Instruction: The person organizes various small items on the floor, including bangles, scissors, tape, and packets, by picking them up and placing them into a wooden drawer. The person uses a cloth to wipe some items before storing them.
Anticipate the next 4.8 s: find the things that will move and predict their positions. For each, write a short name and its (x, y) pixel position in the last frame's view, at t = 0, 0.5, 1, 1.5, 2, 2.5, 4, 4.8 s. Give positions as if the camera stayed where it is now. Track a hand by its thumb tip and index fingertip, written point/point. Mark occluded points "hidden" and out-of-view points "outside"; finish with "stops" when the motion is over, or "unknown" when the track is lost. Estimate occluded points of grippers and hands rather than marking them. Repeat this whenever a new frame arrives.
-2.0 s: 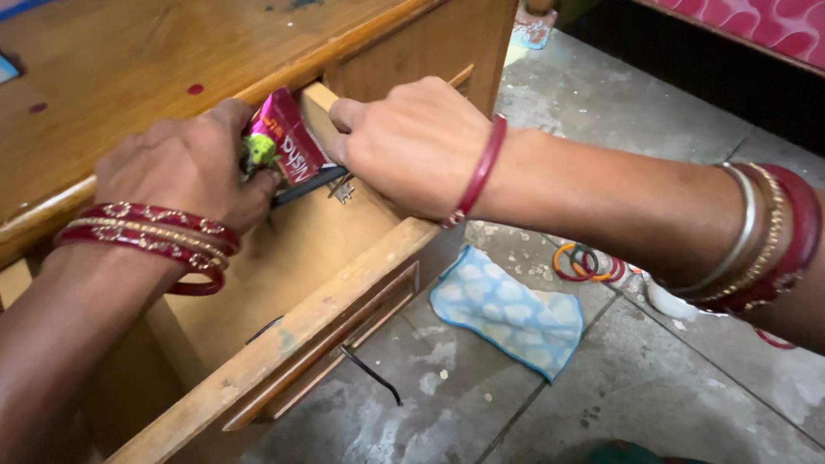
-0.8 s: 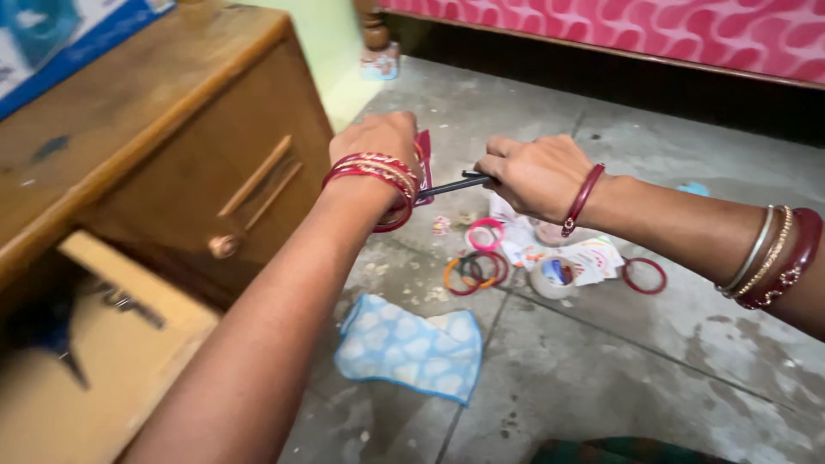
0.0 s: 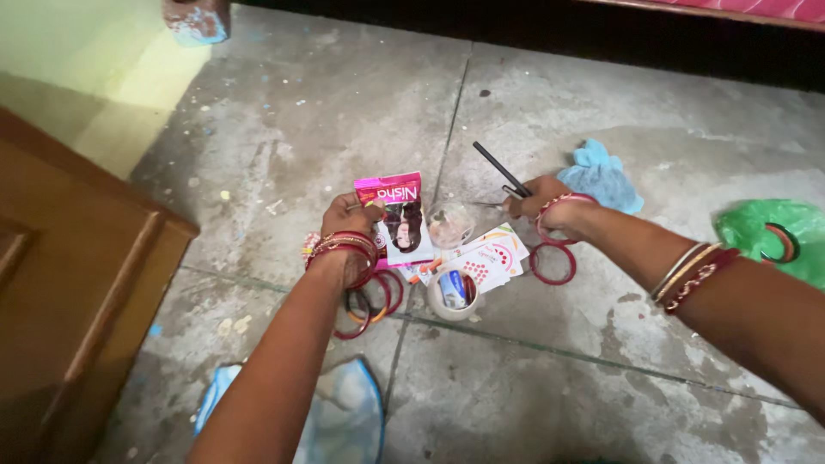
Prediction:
pink Nisha hair dye packet: (394, 219) (415, 196) (496, 165) (498, 209) stops
black pen: (501, 170) (481, 198) (481, 198) (481, 198) hidden hidden hidden hidden
left hand: (382, 201)/(370, 195) (386, 177)/(383, 200) (408, 172)/(405, 178) (359, 178)/(360, 188) (341, 286)/(336, 277) (114, 463)/(119, 373) outside outside
right hand: (509, 210)/(512, 211) (496, 178)/(511, 171) (511, 158)/(511, 164) (500, 151)/(498, 149) (397, 216)/(391, 213) (260, 352)/(249, 336) outside outside

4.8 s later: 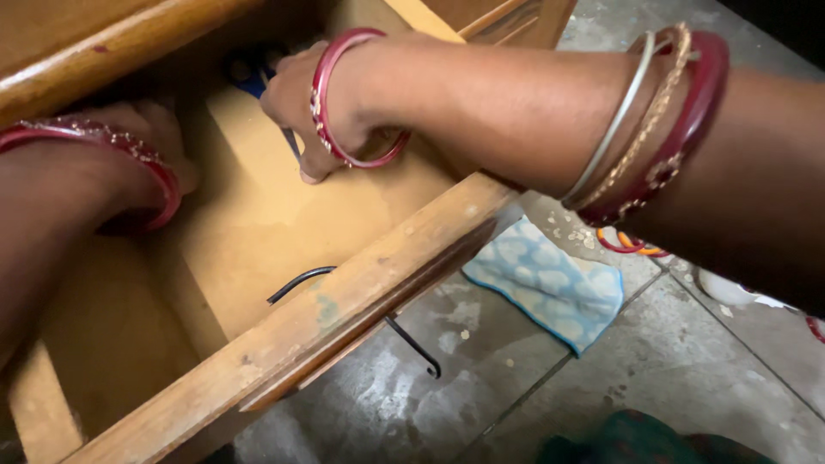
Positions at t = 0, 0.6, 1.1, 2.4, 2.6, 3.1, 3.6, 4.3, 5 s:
keys with oval wooden keychain: hidden hidden hidden (592, 58) (685, 74) (791, 152) (809, 193) (754, 186) (741, 201)
small clear box of white beads: hidden hidden hidden outside (716, 5) (772, 126) (726, 179) (688, 188) (709, 197)
left hand: (206, 175)/(193, 143) (261, 170)/(243, 120) (260, 180)/(267, 138) outside outside (737, 109)/(753, 102) (714, 164)/(710, 158) (672, 192)/(673, 172) (692, 200)/(691, 177)
right hand: (327, 173)/(339, 135) (356, 168)/(317, 129) (371, 154)/(355, 152) (642, 21)/(622, 8) (761, 44)/(737, 29) outside/(821, 122) outside/(822, 170) (772, 194)/(772, 184) (759, 209)/(756, 201)

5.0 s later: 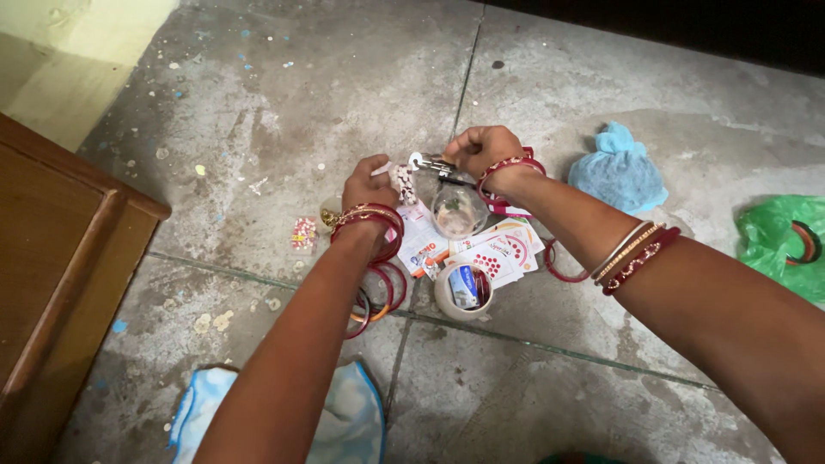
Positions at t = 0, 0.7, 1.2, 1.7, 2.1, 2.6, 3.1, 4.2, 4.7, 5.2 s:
keys with oval wooden keychain: (436, 165) hidden hidden (439, 146) stops
left hand: (397, 186)/(385, 158) (371, 191)/(381, 174) (293, 232)/(301, 206) (94, 383)/(100, 315) outside unknown
right hand: (457, 162)/(449, 155) (416, 164)/(405, 158) (322, 204)/(308, 194) (131, 293)/(118, 296) outside unknown

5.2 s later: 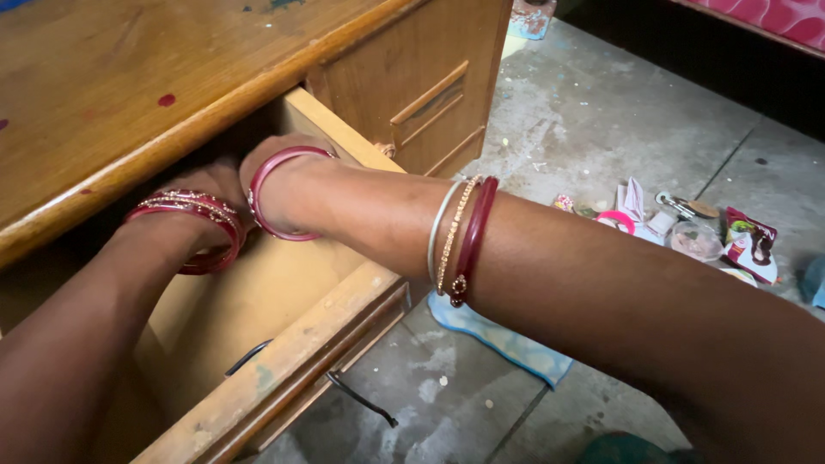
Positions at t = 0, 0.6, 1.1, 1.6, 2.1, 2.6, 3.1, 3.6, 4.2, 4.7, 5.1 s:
blue-handled scissors: (258, 189) (261, 163) (411, 81) (625, 105) (709, 162) (701, 212) (689, 199) (680, 191) stops
small black box: hidden hidden (367, 176) hidden hidden hidden (684, 205) (677, 213) stops
blue and white patterned cloth: (503, 338) (503, 338) (503, 338) (503, 338) (503, 338) (503, 338) (503, 338) (503, 338) (503, 338) (601, 252) (627, 256)
left hand: (253, 209)/(224, 193) (278, 180)/(248, 160) (389, 122)/(350, 91) (624, 134)/(583, 112) (623, 195)/(621, 175) (611, 203)/(623, 192) (642, 205)/(654, 188) (585, 200)/(586, 196) (502, 302)/(497, 294) (588, 227)/(582, 207) (573, 218)/(561, 196)
right hand: (273, 221)/(266, 203) (295, 145)/(291, 123) (465, 55)/(439, 62) (643, 105)/(620, 101) (756, 163)/(736, 162) (738, 231)/(722, 221) (711, 229)/(709, 229) (695, 223)/(715, 212) (600, 261)/(597, 249) (594, 250)/(587, 212) (616, 227)/(601, 216)

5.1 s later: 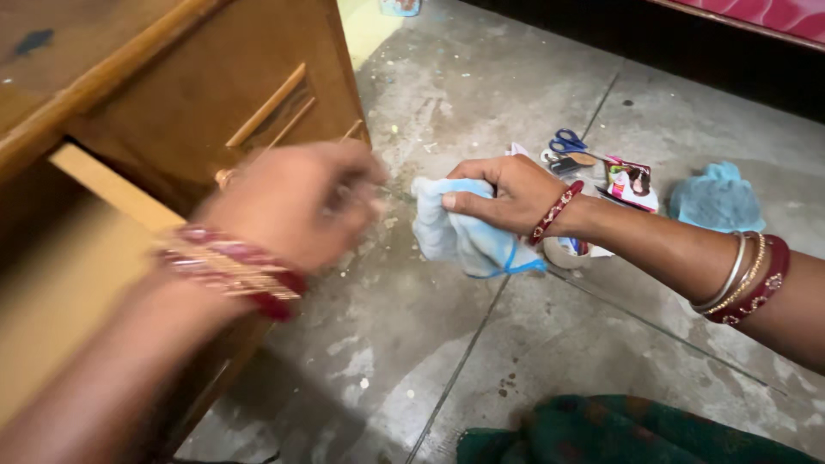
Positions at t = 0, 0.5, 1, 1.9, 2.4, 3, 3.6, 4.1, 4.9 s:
blue and white patterned cloth: (467, 229) (253, 227) (101, 195) (47, 330) (20, 252) outside outside (112, 361) (63, 356)
bent black wire: outside outside (227, 422) (176, 438) (176, 438) (176, 438) (176, 438) (176, 438) outside
left hand: (371, 211)/(365, 188) (95, 241)/(104, 246) (143, 350)/(148, 348) outside outside outside outside outside outside
right hand: (446, 204)/(441, 193) (249, 204)/(274, 184) (56, 330)/(49, 300) (78, 381)/(12, 421) (102, 290)/(63, 283) outside (74, 266)/(50, 247) outside (45, 389)/(110, 354)

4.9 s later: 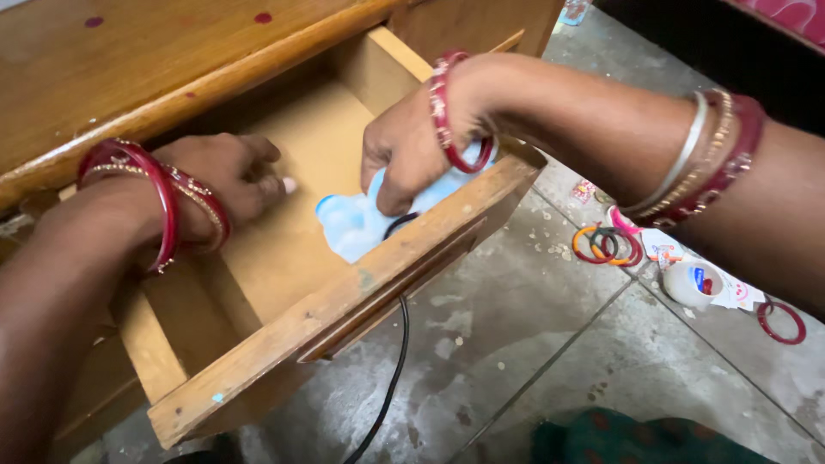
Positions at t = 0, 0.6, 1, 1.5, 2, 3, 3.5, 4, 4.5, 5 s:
blue and white patterned cloth: (380, 209) (501, 123) (643, 81) (776, 136) outside (801, 352) (814, 385) outside stops
round white container with blue item inside: (693, 284) (693, 284) (693, 284) (693, 284) (693, 284) (693, 284) (729, 281) (813, 275) (761, 324) (756, 301)
bent black wire: (397, 367) (415, 328) (415, 328) (415, 328) hidden hidden hidden hidden hidden hidden
left hand: (291, 186)/(271, 158) (420, 126)/(419, 94) (554, 29)/(547, 22) (732, 105)/(721, 90) (703, 178)/(703, 172) (681, 303)/(704, 259) (709, 301)/(741, 261) (788, 300)/(822, 249) (689, 298)/(700, 263) (647, 287)/(658, 270)
right hand: (384, 227)/(414, 222) (483, 75)/(462, 80) (658, 28)/(600, 23) (771, 107)/(746, 94) outside (757, 343)/(745, 325) (745, 369)/(730, 354) (811, 262)/(761, 271) (794, 304)/(753, 312) (735, 307)/(781, 289)

